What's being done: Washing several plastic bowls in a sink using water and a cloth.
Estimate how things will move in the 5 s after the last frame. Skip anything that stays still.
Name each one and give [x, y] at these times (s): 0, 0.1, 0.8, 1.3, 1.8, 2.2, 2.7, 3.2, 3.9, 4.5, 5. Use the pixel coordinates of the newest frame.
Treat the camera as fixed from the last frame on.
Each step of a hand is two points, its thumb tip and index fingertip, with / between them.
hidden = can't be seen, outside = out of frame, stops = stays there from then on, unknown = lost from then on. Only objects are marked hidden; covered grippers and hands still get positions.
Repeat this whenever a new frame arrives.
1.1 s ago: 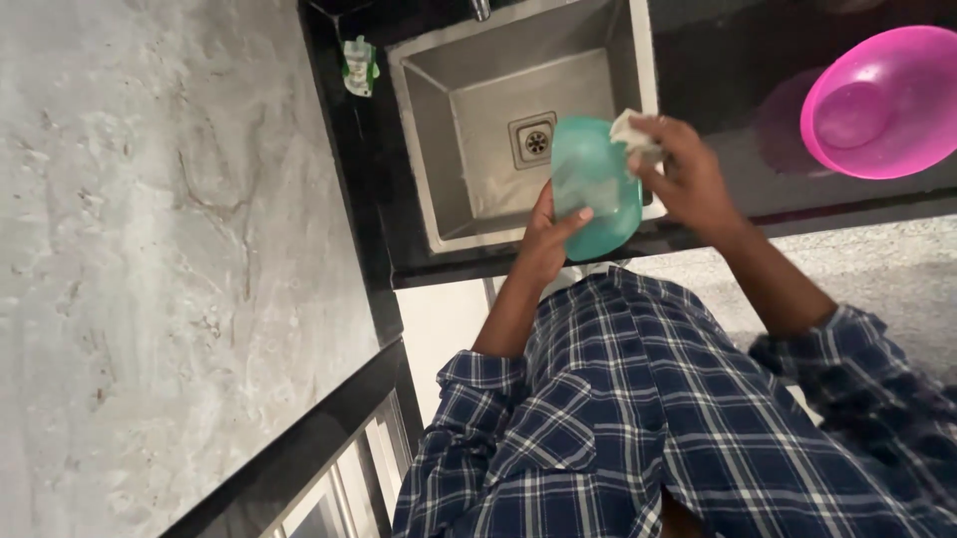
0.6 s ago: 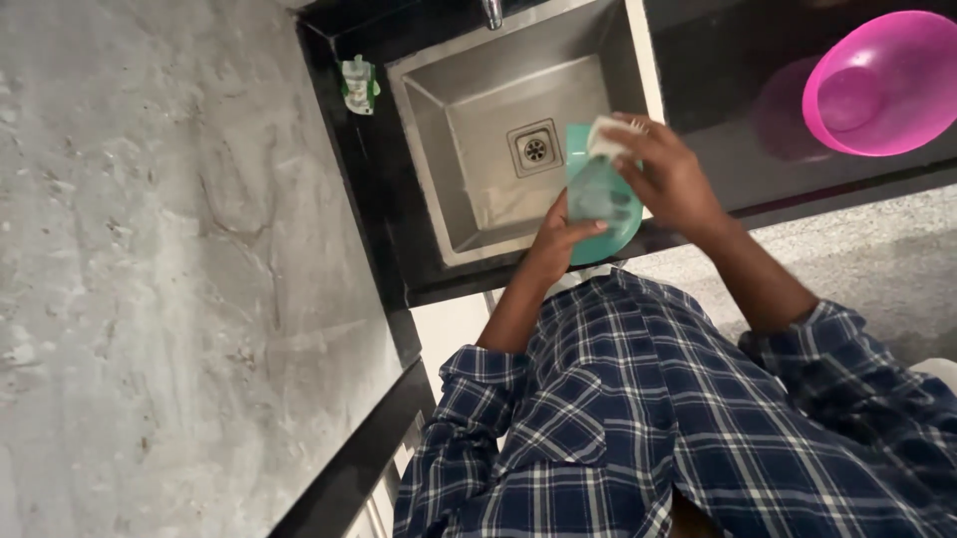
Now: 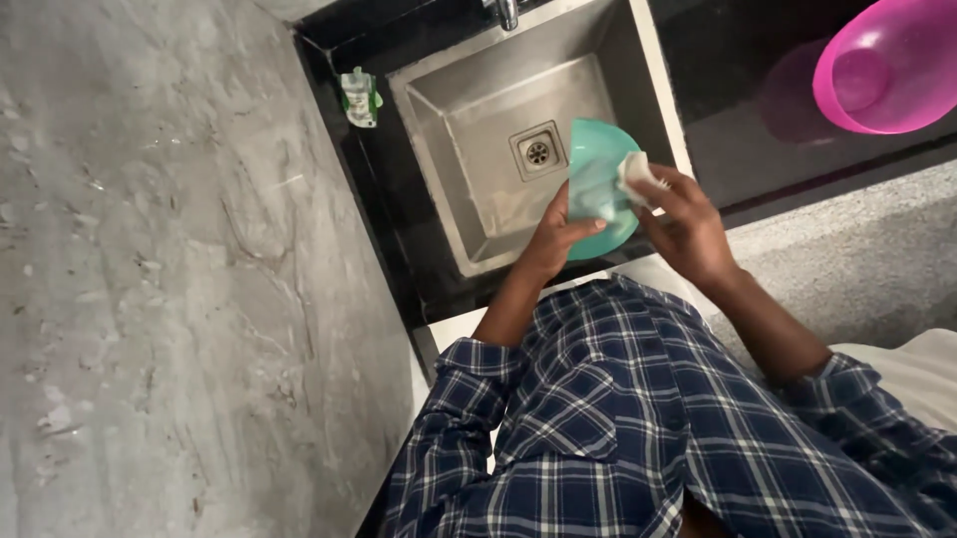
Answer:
teal translucent plastic bowl: [603, 188] [607, 192] [610, 184] [595, 194] [588, 175] [576, 172] [582, 192] [582, 187] [577, 191] [580, 183] [591, 197]
small white cloth: [639, 176] [622, 183] [643, 126] [617, 167] [594, 120] [625, 144] [575, 172] [608, 124] [582, 171] [616, 128] [597, 163]
left hand: [603, 224]/[595, 172] [605, 221]/[597, 172] [605, 229]/[600, 173] [586, 195]/[586, 168] [588, 204]/[583, 164] [575, 216]/[565, 164] [580, 215]/[584, 194] [581, 234]/[576, 191] [579, 213]/[568, 176] [579, 246]/[576, 202] [594, 210]/[588, 171]
right hand: [637, 213]/[632, 181] [629, 217]/[615, 192] [648, 152]/[647, 125] [621, 202]/[611, 179] [597, 157]/[584, 129] [616, 176]/[617, 133] [591, 207]/[576, 177] [606, 139]/[599, 111] [603, 207]/[585, 186] [612, 140]/[608, 112] [606, 193]/[599, 163]

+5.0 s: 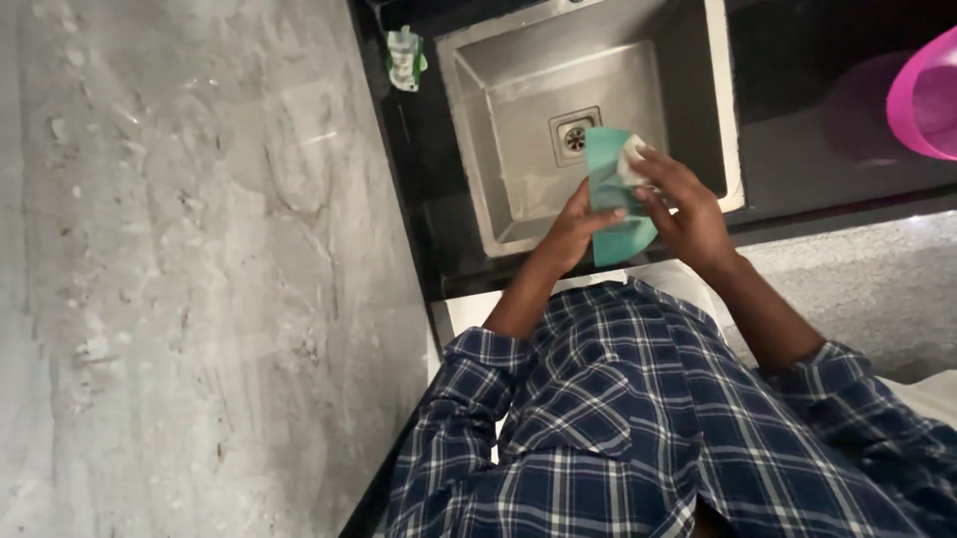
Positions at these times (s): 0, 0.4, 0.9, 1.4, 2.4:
teal translucent plastic bowl: [619, 196] [633, 177] [612, 186] [622, 175] [609, 151]
small white cloth: [632, 160] [646, 107] [635, 131] [668, 95] [602, 160]
left hand: [621, 209]/[618, 169] [624, 226]/[628, 190] [610, 206]/[610, 188] [582, 219]/[585, 191] [540, 192]/[545, 171]
right hand: [638, 191]/[634, 161] [637, 110]/[630, 99] [624, 141]/[627, 117] [674, 97]/[661, 90] [625, 202]/[597, 185]

